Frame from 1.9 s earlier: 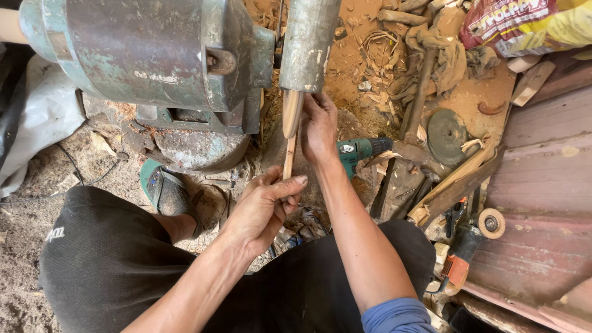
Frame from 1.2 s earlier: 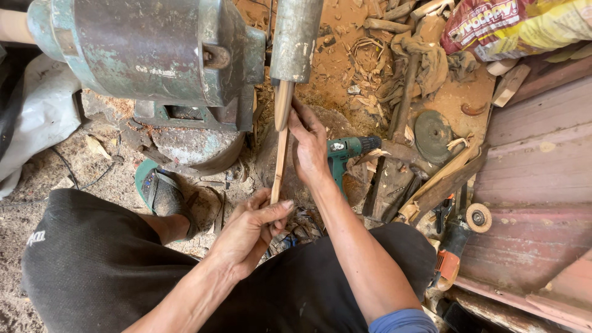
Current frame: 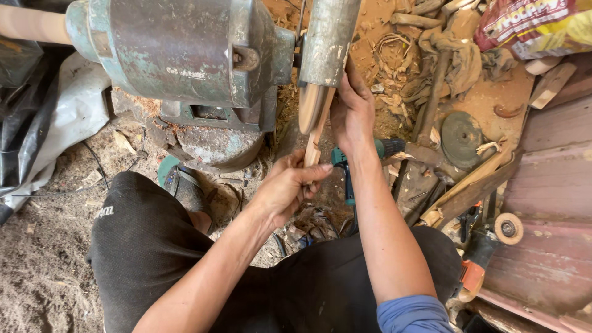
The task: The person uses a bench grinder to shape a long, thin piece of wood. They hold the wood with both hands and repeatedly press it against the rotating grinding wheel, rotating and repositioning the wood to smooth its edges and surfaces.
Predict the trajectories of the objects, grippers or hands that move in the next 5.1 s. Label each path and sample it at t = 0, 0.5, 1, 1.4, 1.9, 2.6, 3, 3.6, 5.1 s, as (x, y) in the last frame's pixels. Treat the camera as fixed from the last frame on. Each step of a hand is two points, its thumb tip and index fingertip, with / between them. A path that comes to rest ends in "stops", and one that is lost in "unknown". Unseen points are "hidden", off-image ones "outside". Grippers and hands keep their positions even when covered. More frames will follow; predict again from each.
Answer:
long thin carved wooden piece: (326, 109) (309, 140) (307, 141) (307, 140) (309, 139) (347, 110) (355, 95) (308, 145) (310, 137)
left hand: (329, 167)/(325, 158) (322, 152)/(316, 149) (317, 163)/(309, 162) (313, 179)/(304, 177) (311, 195)/(306, 193) (324, 241)/(311, 220) (332, 215)/(310, 189) (323, 155)/(319, 150) (308, 204)/(305, 201)
right hand: (344, 80)/(347, 56) (326, 78)/(321, 68) (319, 93)/(314, 83) (318, 98)/(313, 84) (316, 109)/(315, 93) (344, 129)/(339, 110) (363, 110)/(358, 88) (329, 76)/(325, 67) (314, 120)/(316, 99)

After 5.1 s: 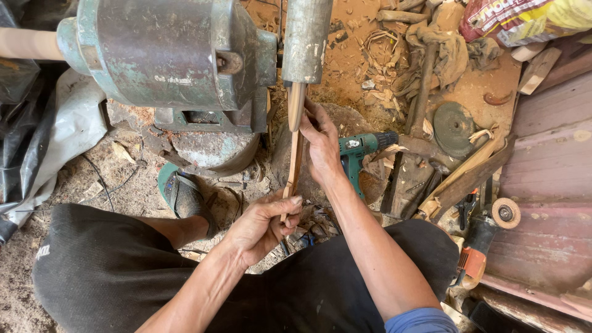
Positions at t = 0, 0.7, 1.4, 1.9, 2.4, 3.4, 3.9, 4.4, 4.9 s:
long thin carved wooden piece: (297, 134) (366, 106) (357, 94) (307, 122) (302, 131) (300, 133) (303, 130) (321, 142) (307, 136)
left hand: (297, 199)/(295, 198) (324, 234)/(298, 202) (327, 218)/(300, 190) (322, 159)/(315, 158) (313, 152)/(307, 151) (306, 208)/(301, 203) (306, 236)/(300, 230) (321, 209)/(291, 188) (311, 184)/(312, 178)
right hand: (300, 118)/(302, 98) (379, 122)/(353, 107) (371, 110)/(352, 94) (318, 75)/(312, 57) (313, 79)/(307, 71) (302, 119)/(304, 100) (303, 145)/(301, 131) (338, 138)/(329, 119) (320, 92)/(315, 73)

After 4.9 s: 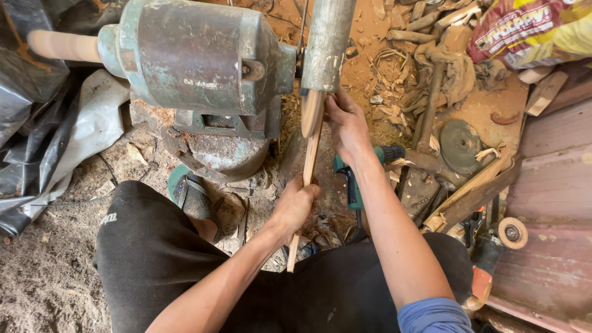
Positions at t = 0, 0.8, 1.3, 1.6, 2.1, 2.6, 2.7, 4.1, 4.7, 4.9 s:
long thin carved wooden piece: (314, 143) (306, 176) (304, 175) (306, 175) (308, 172) (308, 178) (308, 179) (307, 188) (307, 182) (309, 180)
left hand: (316, 190)/(317, 184) (307, 237)/(313, 223) (305, 238)/(306, 217) (308, 230)/(313, 220) (310, 227)/(310, 204) (311, 236)/(314, 231) (311, 234)/(314, 230) (306, 251)/(291, 225) (311, 246)/(310, 232) (314, 235)/(314, 229)
right hand: (329, 101)/(324, 83) (314, 144)/(316, 122) (312, 149)/(314, 127) (314, 142)/(316, 121) (315, 135)/(315, 116) (316, 143)/(317, 121) (315, 141)/(316, 120) (321, 156)/(326, 127) (316, 157)/(316, 133) (319, 148)/(318, 123)

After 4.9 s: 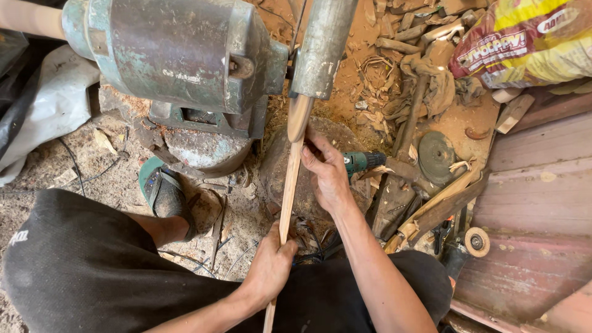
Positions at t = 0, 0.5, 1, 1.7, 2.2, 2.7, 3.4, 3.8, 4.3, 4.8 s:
long thin carved wooden piece: (290, 185) (292, 176) (293, 171) (296, 163) (293, 168) (288, 181) (319, 163) (294, 155) stops
left hand: (292, 241)/(292, 234) (295, 222)/(296, 221) (298, 215)/(299, 214) (301, 202)/(302, 202) (296, 213)/(297, 214) (288, 234)/(294, 227) (308, 238)/(292, 211) (303, 216)/(299, 215) (306, 197)/(304, 193) (302, 201)/(299, 197)
right hand: (303, 153)/(303, 128) (303, 138)/(306, 115) (306, 130)/(306, 110) (312, 114)/(305, 105) (305, 126)/(305, 108) (298, 143)/(301, 120) (342, 136)/(339, 114) (302, 134)/(306, 108) (308, 115)/(303, 107) (303, 121)/(298, 113)

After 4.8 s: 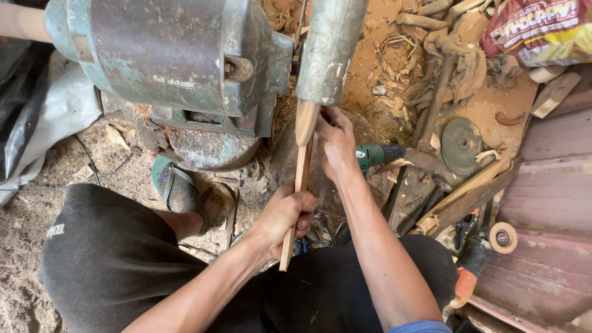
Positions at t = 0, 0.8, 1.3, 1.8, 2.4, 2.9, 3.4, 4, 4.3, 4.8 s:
long thin carved wooden piece: (305, 150) (308, 149) (310, 147) (309, 149) (306, 152) (313, 171) (367, 160) (362, 156) (391, 140) (402, 147)
left hand: (314, 203)/(312, 198) (318, 213)/(314, 207) (321, 185)/(314, 187) (321, 184)/(315, 185) (317, 217)/(311, 212) (317, 237)/(314, 216) (338, 239)/(338, 218) (341, 239)/(315, 199) (325, 241)/(331, 221) (326, 240)/(335, 220)
right hand: (315, 115)/(309, 104) (316, 121)/(319, 97) (321, 103)/(315, 94) (321, 106)/(316, 94) (313, 126)/(314, 104) (325, 151)/(320, 126) (395, 152)/(373, 122) (387, 153)/(371, 124) (422, 131)/(405, 102) (444, 134)/(427, 107)

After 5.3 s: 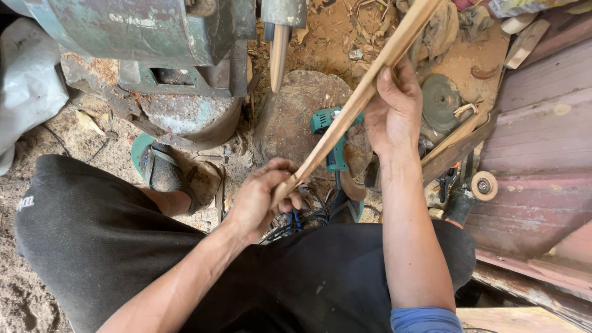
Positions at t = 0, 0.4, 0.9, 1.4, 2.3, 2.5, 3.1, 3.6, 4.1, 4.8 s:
long thin carved wooden piece: (377, 72) (381, 66) (383, 66) (199, 139) (151, 145) (151, 140) (144, 130) (143, 130) (142, 129) (138, 128)
left hand: (284, 172)/(298, 169) (267, 150)/(290, 164) (269, 150)/(290, 164) (299, 202)/(285, 148) (179, 146)/(185, 137) (179, 136)/(187, 130) (173, 128)/(183, 122) stops
right hand: (380, 69)/(388, 47) (389, 69)/(403, 48) (375, 84)/(411, 42) (324, 142)/(335, 134) (309, 106)/(306, 94) (310, 100)/(306, 91) (306, 94)/(304, 83) stops

